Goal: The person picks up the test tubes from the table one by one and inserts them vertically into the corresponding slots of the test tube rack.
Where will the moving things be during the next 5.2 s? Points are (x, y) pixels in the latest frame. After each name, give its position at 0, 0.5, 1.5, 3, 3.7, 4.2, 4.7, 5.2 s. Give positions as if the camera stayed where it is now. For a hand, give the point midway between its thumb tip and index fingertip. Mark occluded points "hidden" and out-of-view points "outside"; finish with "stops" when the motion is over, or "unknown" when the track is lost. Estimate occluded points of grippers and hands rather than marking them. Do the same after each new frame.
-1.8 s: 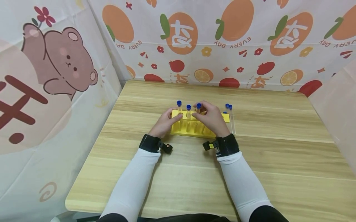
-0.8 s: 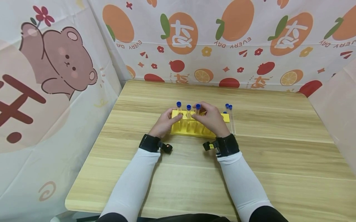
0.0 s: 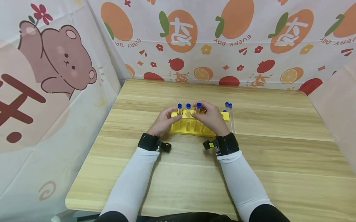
clear test tube with blue cap: (232, 119) (232, 119) (232, 119) (234, 119) (233, 119) (233, 119) (240, 113) (245, 108)
right hand: (183, 111) (184, 111) (226, 97) (225, 115) (225, 116) (226, 115) (232, 109) (239, 103)

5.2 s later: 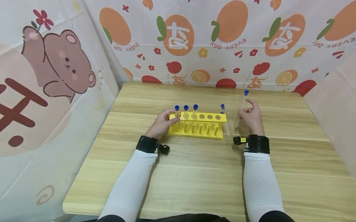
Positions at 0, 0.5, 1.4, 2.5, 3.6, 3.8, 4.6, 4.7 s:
clear test tube with blue cap: (241, 109) (244, 102) (244, 99) (236, 100) (231, 102) (230, 102) (229, 102) (227, 103)
right hand: (235, 105) (239, 97) (241, 91) (234, 91) (228, 93) stops

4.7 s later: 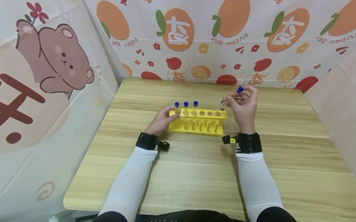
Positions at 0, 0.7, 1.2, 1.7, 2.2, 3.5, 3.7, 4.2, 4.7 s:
clear test tube with blue cap: (227, 101) (223, 101) (215, 103) (208, 106) (205, 108) (204, 109) stops
right hand: (226, 91) (222, 91) (209, 95) (199, 97) (195, 99) (193, 102) (193, 102) stops

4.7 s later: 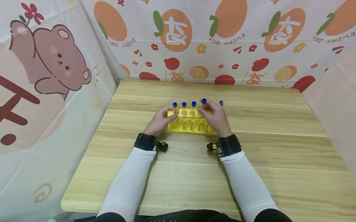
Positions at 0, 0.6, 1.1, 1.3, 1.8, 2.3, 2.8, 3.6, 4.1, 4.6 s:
right hand: (189, 105) (189, 107) (188, 109) (188, 110) (188, 110) (188, 109) (190, 106) (200, 101) (216, 96) (216, 105)

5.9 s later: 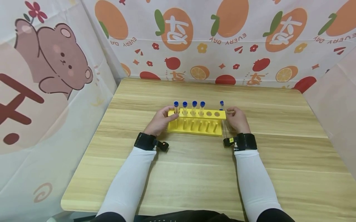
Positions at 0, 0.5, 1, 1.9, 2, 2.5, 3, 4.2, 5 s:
clear test tube with blue cap: (226, 117) (226, 118) (227, 115) (232, 109) (232, 108) (233, 106) (235, 104) (234, 93) (224, 93)
right hand: (218, 113) (219, 114) (219, 110) (224, 108) (224, 108) (225, 105) (227, 103) (226, 92) (215, 93)

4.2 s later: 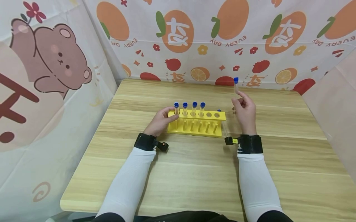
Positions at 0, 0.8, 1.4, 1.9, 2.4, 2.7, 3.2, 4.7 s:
clear test tube with blue cap: (235, 96) (226, 97) (224, 99) (223, 100) (220, 103) (219, 103) (214, 104) (212, 109)
right hand: (226, 93) (216, 94) (214, 96) (211, 97) (208, 98) (208, 99) (203, 101) (200, 105)

